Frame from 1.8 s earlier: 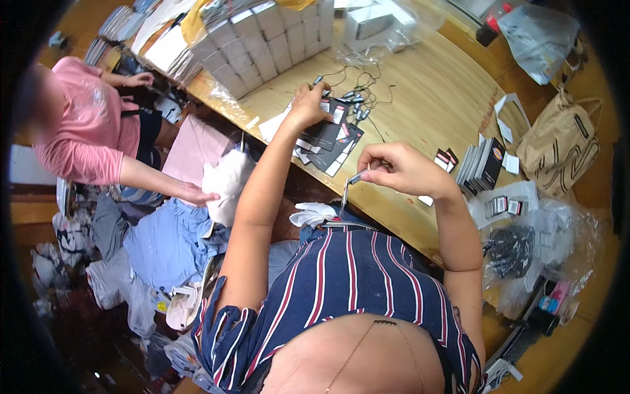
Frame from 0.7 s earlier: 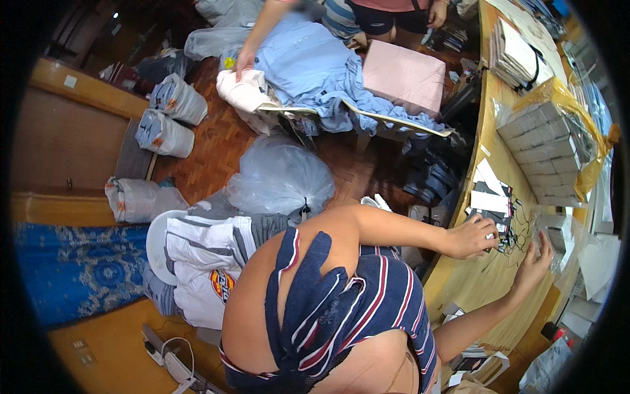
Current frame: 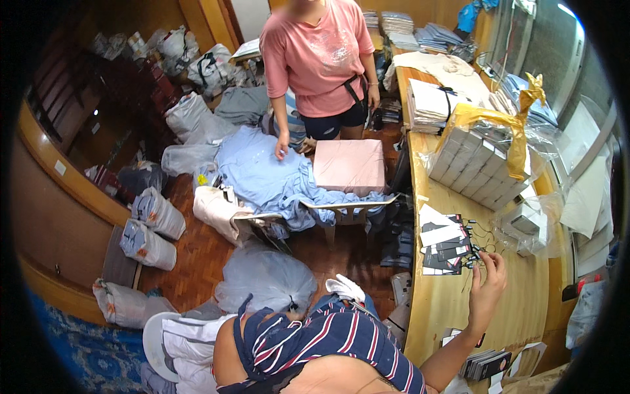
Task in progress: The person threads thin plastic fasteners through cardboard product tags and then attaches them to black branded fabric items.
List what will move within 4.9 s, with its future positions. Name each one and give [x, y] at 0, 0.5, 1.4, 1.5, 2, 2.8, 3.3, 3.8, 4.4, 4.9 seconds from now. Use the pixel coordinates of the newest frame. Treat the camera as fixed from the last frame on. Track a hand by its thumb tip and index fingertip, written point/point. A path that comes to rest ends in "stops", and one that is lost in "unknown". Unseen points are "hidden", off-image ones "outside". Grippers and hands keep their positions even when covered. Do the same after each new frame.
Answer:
black branded hang tag: [497, 363] [497, 363] [497, 363] [497, 363] [497, 363] [493, 362] [504, 360] [428, 372] [417, 361] [432, 370]
small barcode tag: hidden hidden outside outside outside outside outside [425, 378] [418, 365] [438, 381]
long white label tag with red top: hidden hidden [475, 318] [471, 318] [476, 307] [442, 367] stops
black string fastener: hidden hidden [432, 391] [432, 391] [432, 391] [432, 391] [432, 391] [432, 391] outside outside
left hand: [313, 301]/[308, 300] [325, 302]/[326, 312] [467, 306]/[479, 304] [465, 308]/[481, 303] [477, 301]/[484, 294] [493, 360]/[514, 349] [514, 357]/[524, 347] [429, 369]/[434, 368] [423, 359]/[426, 358] [441, 373]/[442, 368]
right hand: [478, 269]/[484, 256] [467, 283]/[473, 268] outside outside outside outside outside [431, 379]/[430, 382] [433, 378]/[432, 382] outside

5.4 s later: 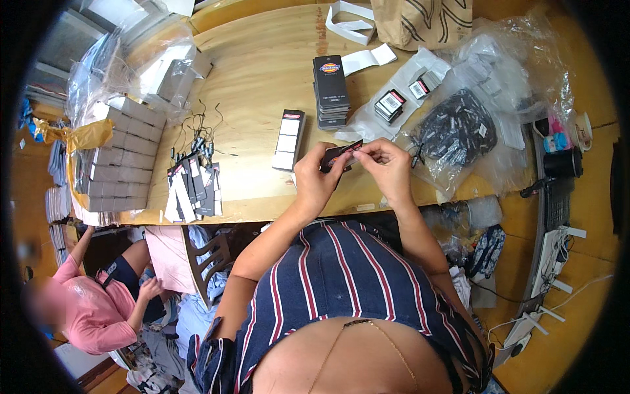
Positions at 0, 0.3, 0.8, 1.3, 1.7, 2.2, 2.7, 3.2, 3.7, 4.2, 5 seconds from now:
black branded hang tag: [336, 156] [339, 162] [305, 172] [305, 173] [327, 166] [342, 187] [308, 156] [315, 151] [337, 168] [339, 164] [327, 206]
small barcode tag: [350, 152] [342, 165] [320, 171] [311, 158] hidden hidden hidden hidden hidden hidden hidden
long white label tag with red top: [287, 140] [287, 140] [287, 140] [287, 140] [287, 140] [288, 137] [305, 148] [309, 141] [334, 153] [336, 167] hidden
left hand: [345, 154]/[335, 151] [338, 162]/[334, 155] [307, 161]/[306, 149] [300, 163]/[304, 148] [324, 174]/[328, 160] [291, 128]/[285, 102] [287, 155]/[293, 140] [298, 143]/[302, 137] [321, 171]/[329, 167] [334, 151]/[333, 155] [230, 154]/[231, 137]
right hand: [357, 154]/[360, 153] [351, 157]/[355, 156] [330, 165]/[336, 163] [317, 163]/[324, 160] [333, 166]/[339, 165] [355, 175]/[360, 171] [316, 162]/[327, 158] [321, 157]/[329, 153] [337, 173]/[346, 166] [339, 171]/[347, 151] [323, 181]/[317, 170]

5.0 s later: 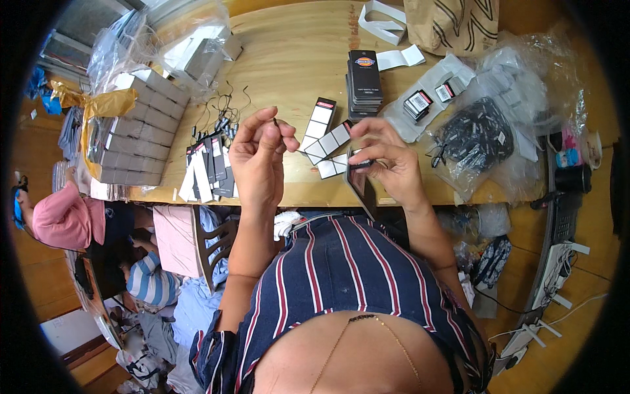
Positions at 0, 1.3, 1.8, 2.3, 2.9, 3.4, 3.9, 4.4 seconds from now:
black branded hang tag: [362, 189] hidden hidden hidden [243, 155] [241, 159] [238, 164] [238, 164]
long white label tag with red top: hidden [299, 199] [336, 196] hidden hidden hidden hidden hidden
black string fastener: [279, 126] [336, 159] [375, 170] [354, 173] [254, 105] hidden hidden hidden
left hand: [270, 128]/[271, 112] [323, 168]/[315, 134] [371, 173]/[361, 131] [355, 179]/[341, 142] [254, 155]/[239, 145] [263, 131]/[254, 121] [354, 61]/[343, 44] [359, 64]/[350, 48]
right hand: [356, 166]/[354, 154] [344, 149]/[345, 152] [378, 158]/[379, 159] [354, 164]/[358, 166] [251, 84]/[252, 83] [415, 58]/[411, 51] [422, 96]/[432, 90] [416, 96]/[425, 95]

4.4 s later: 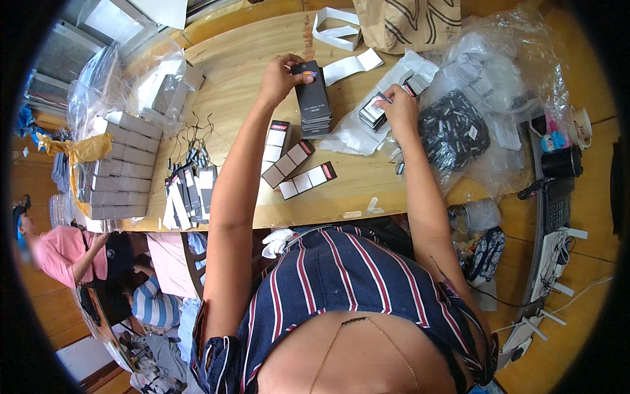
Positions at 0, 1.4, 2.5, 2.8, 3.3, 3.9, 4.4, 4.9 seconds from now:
black branded hang tag: [310, 89] [349, 207] [315, 214] [316, 204] [263, 241] [255, 236] [253, 193] [271, 178]
small barcode tag: [375, 109] [357, 208] [329, 201] [312, 209] [270, 228] [258, 222] [263, 176] [286, 163]
black string fastener: hidden [363, 174] [333, 179] [331, 175] [328, 163] hidden hidden hidden
left hand: [311, 79]/[302, 63] [357, 201]/[363, 195] [329, 194]/[328, 193] [323, 203]/[318, 198] [290, 202]/[288, 193] [276, 196]/[275, 190] [266, 173]/[263, 172] [287, 169]/[279, 166]
right hand: [377, 102]/[386, 99] [369, 179]/[371, 175] [342, 180]/[333, 172] [331, 184]/[326, 179] [340, 167]/[344, 163] [331, 122]/[335, 123] [299, 156]/[299, 150] [302, 163]/[311, 158]

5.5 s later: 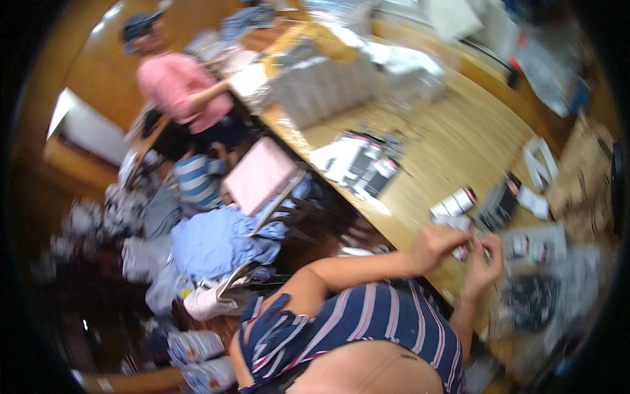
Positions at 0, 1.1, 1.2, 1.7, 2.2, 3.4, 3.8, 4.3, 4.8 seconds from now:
black branded hang tag: hidden [430, 243] [434, 242] [469, 246] [449, 274] [474, 265] [475, 267] [470, 272] [460, 274]
long white label tag with red top: [460, 222] [460, 222] [460, 222] [460, 222] [460, 222] [464, 221] [456, 238] [465, 241] [465, 228]
left hand: [458, 244]/[465, 236] [442, 221]/[447, 219] [446, 221]/[452, 218] [475, 242]/[479, 240] [468, 259]/[473, 252] [461, 220]/[467, 214] [466, 233]/[473, 227] [470, 232]/[474, 222] [461, 228]/[470, 221]
right hand: [474, 239]/[481, 241] [452, 227]/[458, 229] [454, 228]/[460, 231] [477, 244]/[485, 246] [469, 265]/[476, 259] [502, 254]/[499, 252] [505, 250]/[503, 244] [487, 241]/[486, 240] [475, 233]/[475, 237]

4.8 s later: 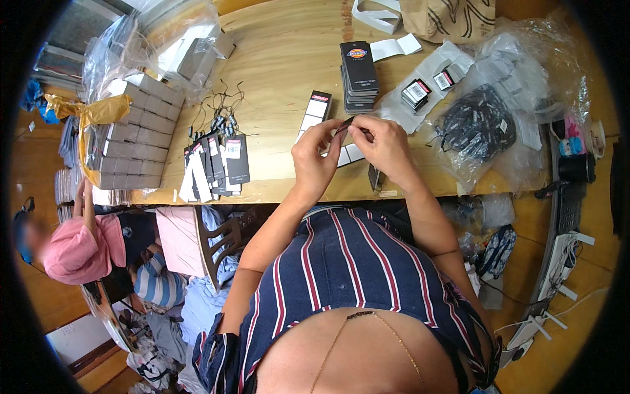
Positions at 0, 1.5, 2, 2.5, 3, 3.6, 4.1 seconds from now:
black branded hang tag: [375, 175] [375, 162] [373, 180] [366, 193] [306, 170] [307, 176] [307, 181]
long white label tag with red top: [340, 133] [367, 138] [345, 122] [339, 166] [318, 159] [300, 156] [294, 157]
black string fastener: hidden hidden [338, 144] [300, 145] [294, 143] [293, 163] [293, 181]
left hand: [337, 136]/[338, 122] [362, 136]/[361, 129] [317, 132]/[316, 131] [294, 146]/[290, 133] [288, 135]/[290, 131] [270, 143]/[276, 141] [262, 148]/[268, 144]
right hand: [353, 129]/[358, 131] [368, 141]/[375, 136] [367, 165]/[359, 144] [395, 195]/[366, 167] [323, 180]/[332, 165] [301, 176]/[301, 161] [310, 185]/[307, 171]

